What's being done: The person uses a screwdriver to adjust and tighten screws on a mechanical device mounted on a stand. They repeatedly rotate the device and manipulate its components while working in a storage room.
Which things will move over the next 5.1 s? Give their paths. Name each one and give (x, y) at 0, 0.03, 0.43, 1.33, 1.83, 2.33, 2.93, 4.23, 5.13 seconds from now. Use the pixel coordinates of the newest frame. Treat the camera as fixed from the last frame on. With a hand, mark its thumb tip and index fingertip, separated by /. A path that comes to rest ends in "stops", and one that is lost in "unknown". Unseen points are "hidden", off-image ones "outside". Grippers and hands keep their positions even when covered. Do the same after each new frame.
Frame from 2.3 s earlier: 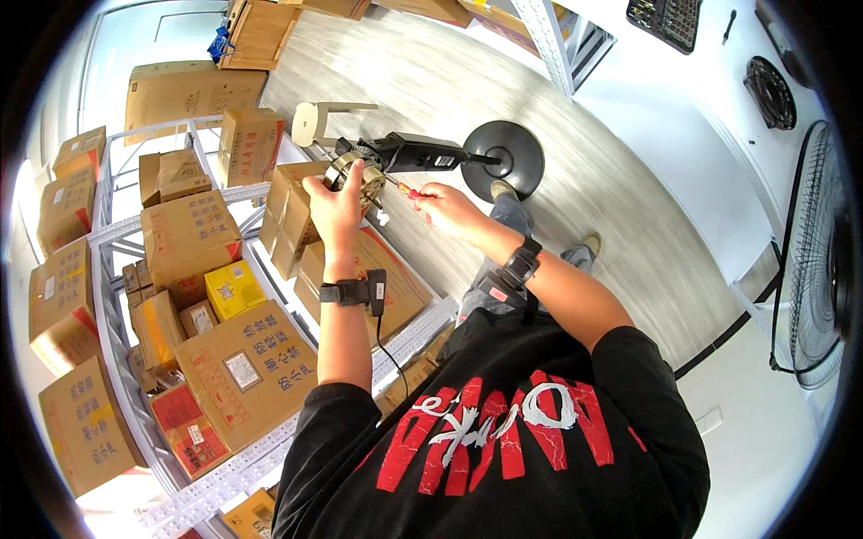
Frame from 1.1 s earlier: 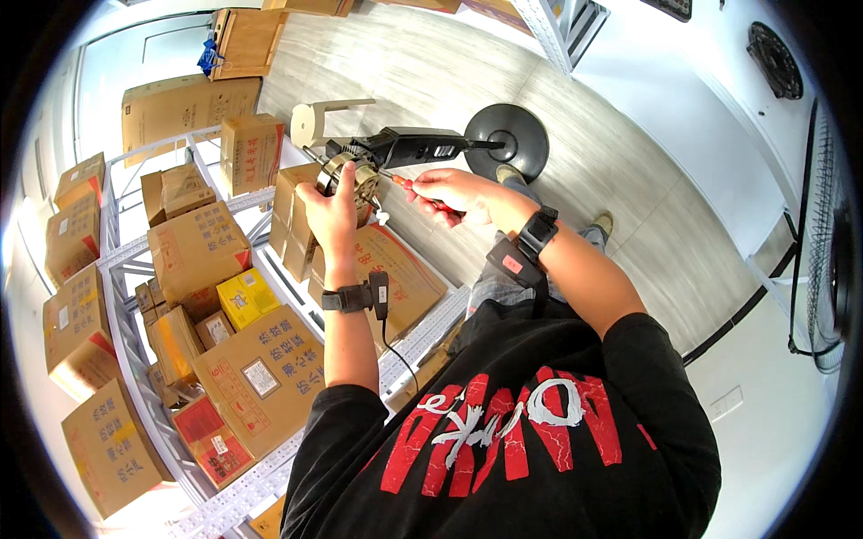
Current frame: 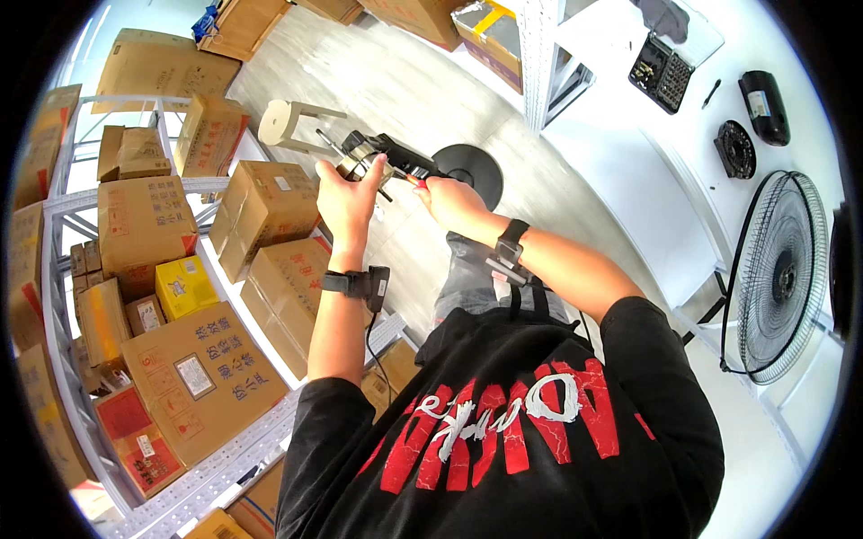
pedestal fan with exposed metal motor: (368, 160) (367, 159) (359, 152) (368, 161) (358, 146) (334, 121) (323, 108) (354, 139) (371, 134)
red and black screwdriver: (418, 183) (419, 182) (409, 170) (424, 151) (419, 148) (400, 135) (380, 118) (398, 96) (398, 107)
left hand: (382, 158)/(342, 177) (382, 158)/(341, 176) (374, 142)/(333, 159) (372, 199)/(336, 180) (375, 157)/(327, 142) (335, 133)/(310, 113) (316, 111)/(306, 100) (331, 162)/(316, 144) (392, 148)/(362, 131)
right hand: (415, 189)/(432, 202) (415, 189)/(432, 201) (409, 177)/(421, 192) (427, 159)/(438, 166) (422, 157)/(436, 166) (399, 144)/(418, 149) (379, 125)/(400, 130) (401, 103)/(408, 116) (395, 143)/(394, 102)

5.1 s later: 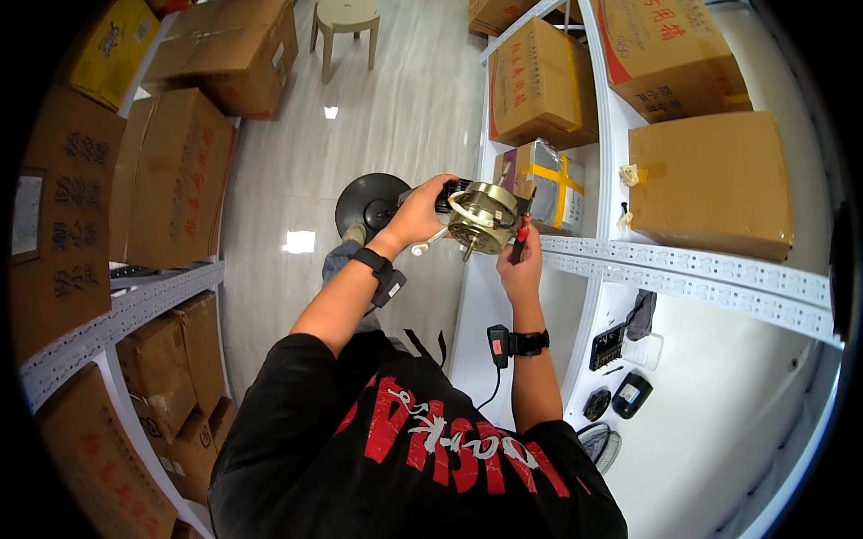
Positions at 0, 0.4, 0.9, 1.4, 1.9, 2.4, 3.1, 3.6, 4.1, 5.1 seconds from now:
pedestal fan with exposed metal motor: (481, 216) (491, 211) (481, 221) (469, 199) (474, 187) (474, 182) (486, 168) (478, 196) (481, 186) (481, 210)
red and black screwdriver: (522, 234) (532, 222) (527, 225) hidden hidden hidden hidden hidden (527, 266) (410, 328)
left hand: (464, 230)/(458, 181) (467, 218)/(459, 181) (459, 225)/(452, 178) (457, 223)/(435, 185) (448, 212)/(440, 217) (443, 213)/(444, 226) (455, 207)/(457, 218) (423, 222)/(421, 220) (447, 185)/(486, 139) (477, 207)/(495, 184)
right hand: (492, 252)/(516, 218) (499, 248)/(517, 215) (502, 249)/(504, 234) (471, 210)/(465, 214) (456, 208)/(454, 214) (449, 212)/(449, 213) (457, 202)/(455, 210) (465, 220)/(455, 230) (532, 258)/(505, 259) (393, 315)/(392, 312)

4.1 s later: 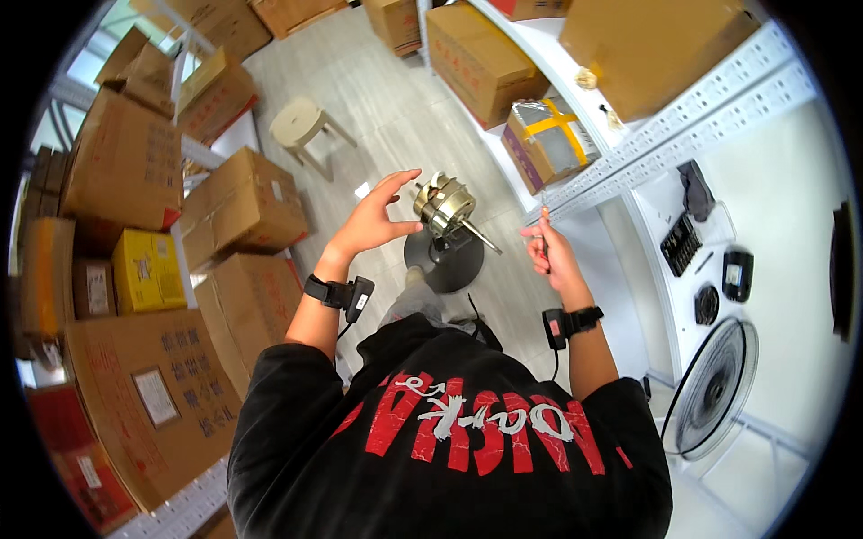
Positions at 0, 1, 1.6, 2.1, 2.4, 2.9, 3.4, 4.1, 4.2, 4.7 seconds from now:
pedestal fan with exposed metal motor: (444, 205) (457, 222) (453, 225) (462, 224) (456, 214) (458, 213) (458, 213) (472, 214) (474, 220) (475, 228)
red and black screwdriver: (545, 229) (458, 338) (407, 283) (418, 259) (417, 240) (395, 222) (412, 160) (429, 182) (435, 189) (437, 214)
left hand: (419, 223)/(422, 171) (453, 221)/(460, 192) (440, 240)/(479, 241) (460, 232)/(503, 235) (454, 210)/(491, 233) (436, 176)/(462, 179) (426, 169)/(419, 172) (422, 185)/(434, 185) (426, 189)/(437, 192) (433, 206)/(439, 218)
right hand: (543, 221)/(525, 236) (439, 336)/(442, 333) (391, 284)/(406, 286) (400, 253)/(413, 259) (400, 240)/(409, 244) (379, 227)/(394, 228) (439, 239)/(441, 240) (465, 238)/(463, 237) (467, 243)/(463, 243) (465, 261)/(463, 264)

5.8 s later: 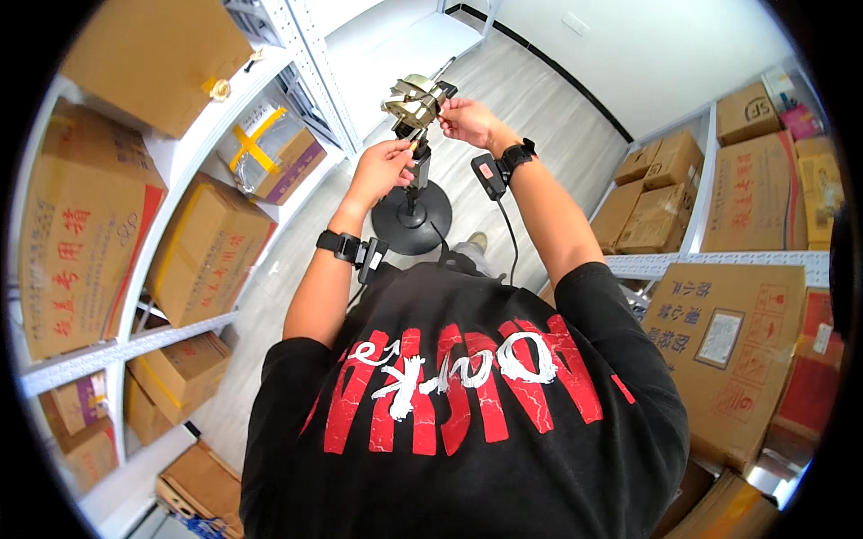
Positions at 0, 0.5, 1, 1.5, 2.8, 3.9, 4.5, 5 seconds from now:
pedestal fan with exposed metal motor: (415, 102) (414, 105) (414, 105) (415, 109) (419, 110) (436, 107) stops
red and black screwdriver: (411, 146) (417, 182) (443, 176) (450, 158) (452, 150) (478, 128) (478, 117) (469, 122)
left hand: (409, 152)/(413, 147) (416, 163)/(415, 161) (411, 109)/(409, 68) (418, 99)/(392, 79) (420, 100)/(387, 85) (443, 97)/(401, 102) (446, 96)/(438, 83) (444, 102)/(440, 87)
right hand: (438, 112)/(440, 112) (415, 176)/(413, 192) (438, 188)/(436, 194) (452, 174)/(450, 173) (456, 164)/(454, 169) (484, 143)/(489, 143) (487, 129)/(488, 120) (474, 132)/(484, 128)

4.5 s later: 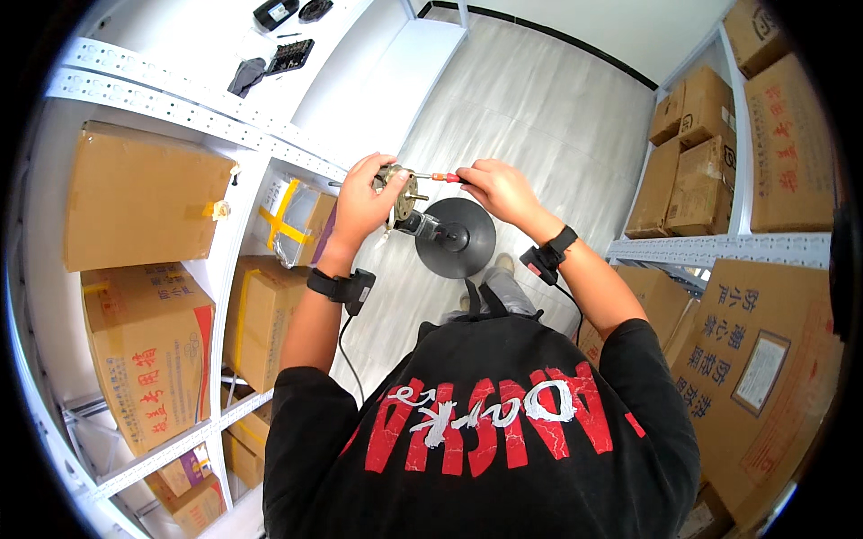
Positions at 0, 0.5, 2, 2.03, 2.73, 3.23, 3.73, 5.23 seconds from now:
red and black screwdriver: (450, 178) (443, 185) (449, 204) (449, 204) (452, 198) (453, 191) (448, 200) (449, 202)
left hand: (402, 177)/(392, 162) (404, 185)/(393, 168) (401, 196)/(392, 172) (401, 196)/(392, 172) (405, 203)/(402, 176) (413, 199)/(406, 170) (405, 201)/(398, 172) (404, 193)/(394, 171)
right hand: (465, 187)/(462, 176) (452, 195)/(461, 186) (445, 211)/(465, 217) (445, 211)/(465, 219) (450, 205)/(463, 210) (460, 194)/(465, 191) (448, 198)/(456, 210) (440, 207)/(462, 208)

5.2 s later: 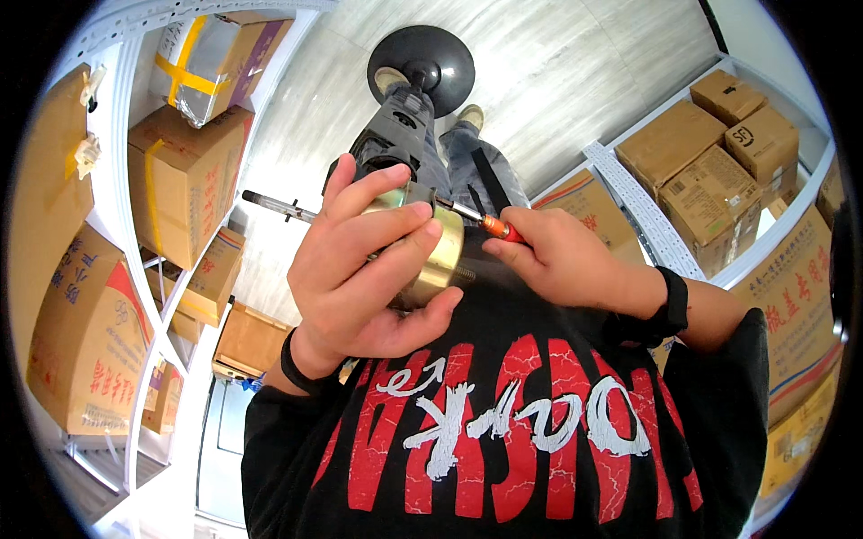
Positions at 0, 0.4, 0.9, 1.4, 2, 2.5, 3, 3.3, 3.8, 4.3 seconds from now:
pedestal fan with exposed metal motor: (421, 253) (408, 251) (394, 226) (408, 237) (435, 246) (425, 232) (411, 179) (405, 163) (363, 204) (338, 226)
red and black screwdriver: (498, 228) (494, 235) (485, 243) (485, 247) (504, 196) (505, 154) (485, 84) (489, 50) hidden hidden
left hand: (449, 286)/(435, 225) (437, 292)/(430, 232) (426, 302)/(426, 249) (429, 296)/(440, 251) (450, 247)/(443, 221) (442, 218)/(412, 196) (452, 154)/(381, 138) (442, 143)/(380, 136) (448, 147)/(405, 144) (419, 178)/(384, 165)
right hand: (485, 250)/(513, 242) (478, 261)/(507, 262) (473, 268)/(507, 276) (475, 267)/(494, 274) (522, 210)/(516, 189) (533, 169)/(533, 144) (501, 80)/(534, 81) (481, 44)/(513, 47) (503, 56)/(524, 55) (495, 79)/(511, 79)

